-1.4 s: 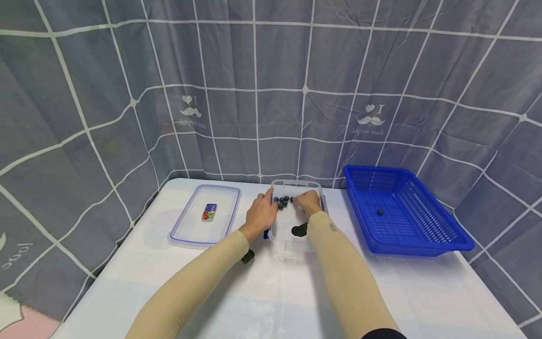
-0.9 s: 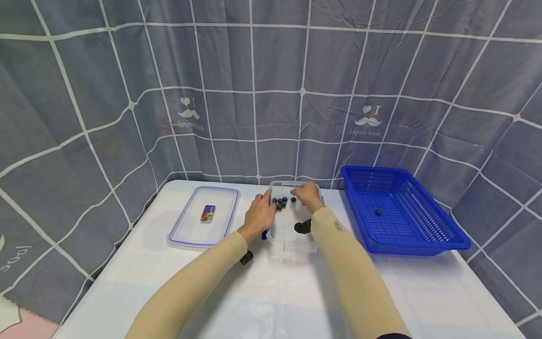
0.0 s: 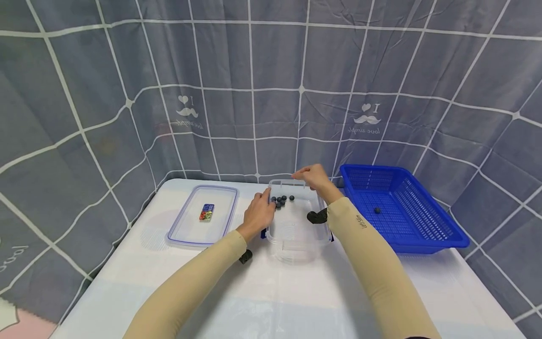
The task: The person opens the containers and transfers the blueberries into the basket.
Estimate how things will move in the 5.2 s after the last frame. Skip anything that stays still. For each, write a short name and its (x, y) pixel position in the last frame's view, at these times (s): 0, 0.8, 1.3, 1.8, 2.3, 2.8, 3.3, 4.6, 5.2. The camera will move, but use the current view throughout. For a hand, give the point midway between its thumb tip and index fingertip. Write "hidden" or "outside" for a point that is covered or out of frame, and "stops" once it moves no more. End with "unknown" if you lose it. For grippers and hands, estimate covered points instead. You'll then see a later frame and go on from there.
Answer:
blueberry: (292, 176) (315, 166) (335, 168) (357, 174) (367, 188) (373, 200) (371, 221) stops
right hand: (290, 175) (313, 164) (335, 165) (356, 172) (367, 186) (381, 200) (381, 202) (330, 176) (305, 176)

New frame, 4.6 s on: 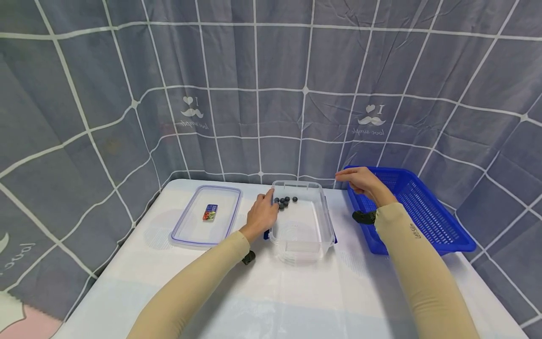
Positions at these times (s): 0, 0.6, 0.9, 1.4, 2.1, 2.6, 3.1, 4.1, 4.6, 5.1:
right hand: (334, 177) (308, 177) (296, 178) (285, 182) (287, 189) (290, 193) (290, 196) (290, 201) stops

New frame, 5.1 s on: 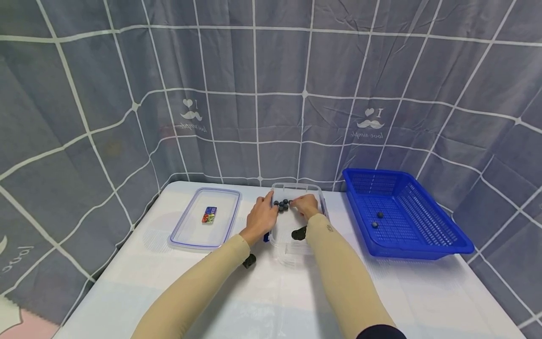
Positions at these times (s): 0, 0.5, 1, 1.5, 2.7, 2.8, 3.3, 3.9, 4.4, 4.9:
blueberry: hidden (289, 201) (289, 194) (291, 189) (319, 171) (322, 171) (345, 175) (368, 185) (380, 198) (386, 210)
right hand: (289, 204) (288, 202) (287, 195) (289, 189) (318, 172) (321, 172) (343, 174) (366, 184) (379, 202) (394, 211)

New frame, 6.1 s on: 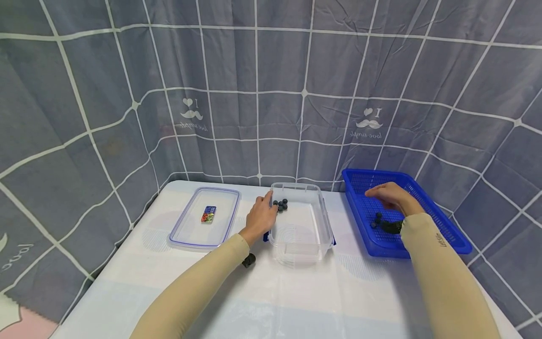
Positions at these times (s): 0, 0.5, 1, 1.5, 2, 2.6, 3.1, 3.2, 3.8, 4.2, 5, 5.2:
right hand: (365, 195) (345, 188) (325, 184) (304, 185) (291, 188) (283, 194) (283, 200) (284, 201) (287, 203) stops

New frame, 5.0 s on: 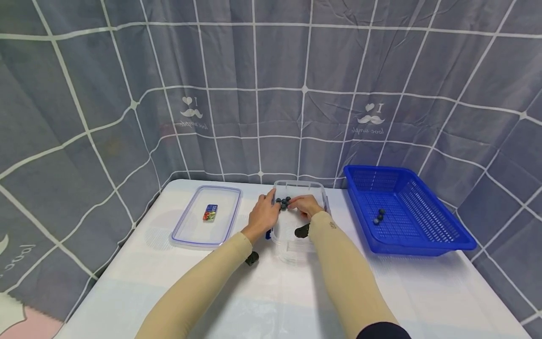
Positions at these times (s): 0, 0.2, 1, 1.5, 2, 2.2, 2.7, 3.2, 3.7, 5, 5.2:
blueberry: (287, 203) (287, 204) (288, 199) (288, 188) (296, 180) (304, 174) (331, 169) (354, 175) (370, 188) hidden hidden
right hand: (286, 205) (286, 204) (288, 198) (286, 188) (294, 178) (303, 173) (331, 169) (354, 174) (370, 188) (363, 186) (352, 180)

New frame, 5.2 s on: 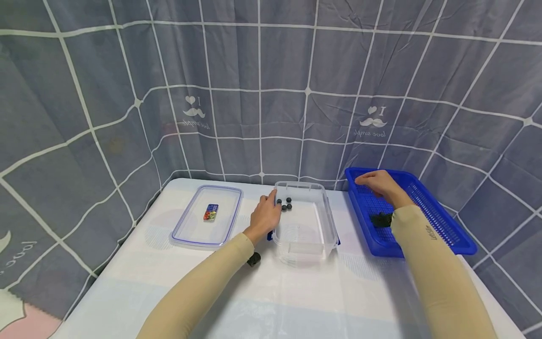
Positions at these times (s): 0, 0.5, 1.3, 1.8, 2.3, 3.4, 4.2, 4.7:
right hand: (354, 182) (325, 178) (295, 186) (290, 192) (289, 197) (287, 205) stops

